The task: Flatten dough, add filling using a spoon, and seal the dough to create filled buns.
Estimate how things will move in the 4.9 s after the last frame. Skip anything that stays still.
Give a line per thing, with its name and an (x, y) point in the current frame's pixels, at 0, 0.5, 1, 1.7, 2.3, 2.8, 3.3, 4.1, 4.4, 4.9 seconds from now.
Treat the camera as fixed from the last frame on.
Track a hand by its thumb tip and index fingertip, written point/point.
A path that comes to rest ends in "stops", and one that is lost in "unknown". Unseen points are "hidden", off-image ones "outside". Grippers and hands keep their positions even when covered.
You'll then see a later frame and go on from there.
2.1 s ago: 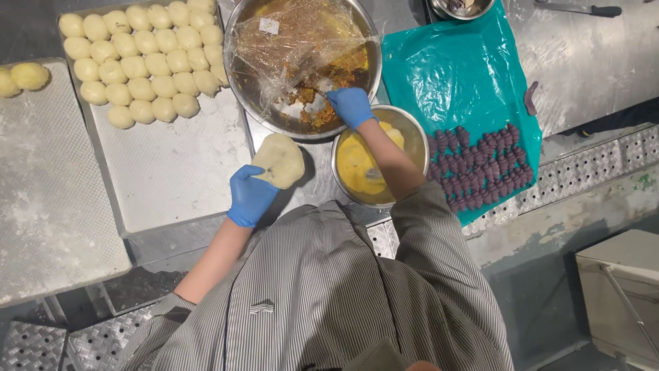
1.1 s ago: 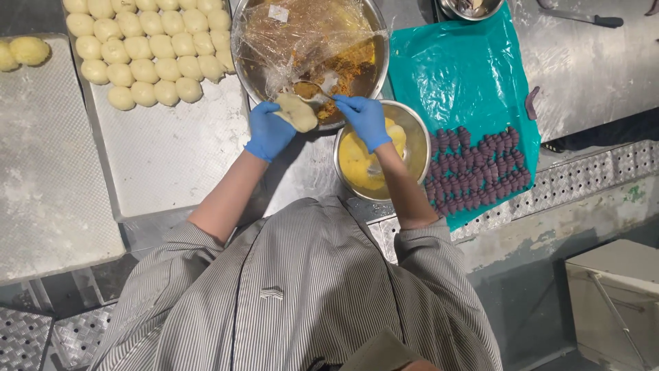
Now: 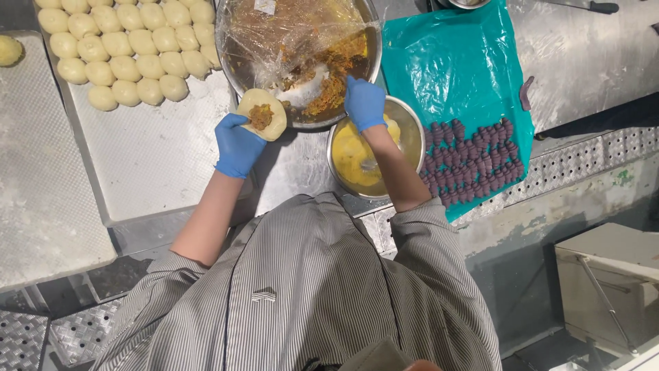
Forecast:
flattened dough piece: (262, 114) (257, 117) (258, 117) (253, 119) (247, 119) (284, 100) (302, 79) (277, 97) (287, 108) (307, 127)
metal spoon: (347, 74) (338, 91) (323, 97) (307, 99) (299, 108) (313, 88) (311, 86) (336, 88) (332, 83) (346, 63)
left hand: (242, 118)/(261, 96) (237, 119)/(256, 98) (236, 121)/(255, 100) (232, 124)/(251, 102) (227, 124)/(245, 102) (264, 95)/(283, 77) (281, 74)/(302, 56) (272, 94)/(274, 70) (283, 106)/(286, 77) (302, 125)/(311, 96)
right hand: (350, 86)/(350, 82) (347, 94)/(344, 93) (335, 110)/(334, 108) (320, 103)/(315, 98) (316, 118)/(310, 108) (334, 104)/(328, 92) (337, 123)/(325, 102) (350, 92)/(355, 94) (336, 88)/(341, 80) (338, 131)/(337, 121)

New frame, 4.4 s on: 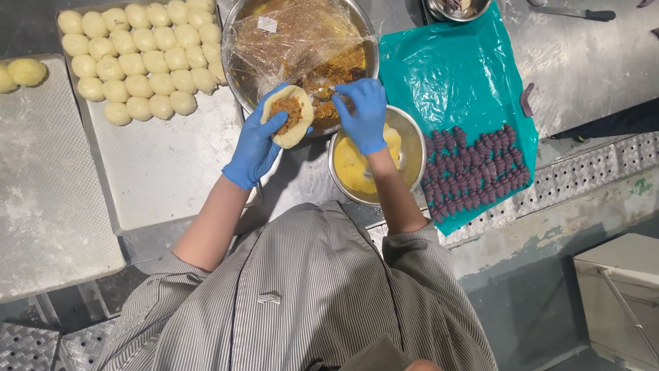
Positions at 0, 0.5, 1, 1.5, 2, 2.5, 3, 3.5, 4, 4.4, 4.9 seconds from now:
flattened dough piece: (288, 115) (306, 132) (327, 141) (330, 153) (329, 158) (346, 153) (355, 151) (359, 146) (368, 154) (375, 156) (358, 167)
metal spoon: (332, 93) (345, 74) stops
left hand: (284, 113)/(287, 87) (301, 130)/(310, 103) (328, 135)/(334, 106) (333, 149)/(336, 105) (327, 148)/(338, 133) (338, 145)/(347, 125) (347, 147)/(355, 136) (351, 144)/(353, 137) (365, 158)/(372, 146) (367, 157)/(386, 130) (370, 135)/(381, 147)
right hand: (335, 97)/(339, 89) (337, 136)/(336, 126) (346, 145)/(343, 130) (345, 152)/(344, 141) (351, 161)/(351, 150) (358, 159)/(356, 149) (357, 161)/(354, 148) (362, 158)/(360, 147) (369, 154)/(376, 149) (369, 160)/(384, 141) (370, 165)/(372, 152)

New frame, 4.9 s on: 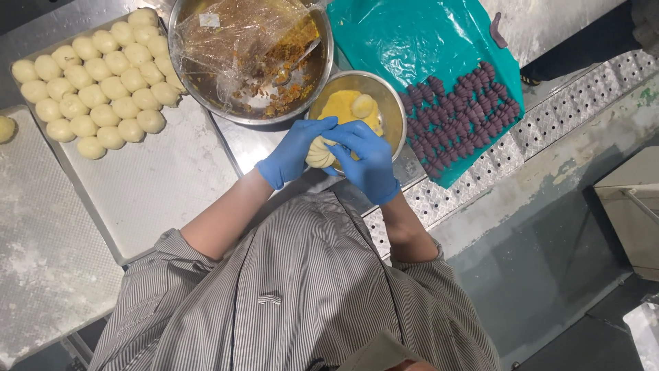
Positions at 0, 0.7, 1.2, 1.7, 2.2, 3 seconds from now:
flattened dough piece: (322, 151) (316, 142) (322, 128) (326, 117) (331, 94) (350, 111)
left hand: (328, 118)/(344, 127) (322, 109)/(337, 120) (313, 98)/(328, 107) (310, 87)/(332, 93) (316, 80)/(334, 75) (342, 96)/(360, 85)
right hand: (331, 146)/(330, 133) (326, 149)/(317, 128) (321, 135)/(322, 110) (333, 122)/(326, 105) (324, 149)/(329, 114) (358, 142)/(356, 124)

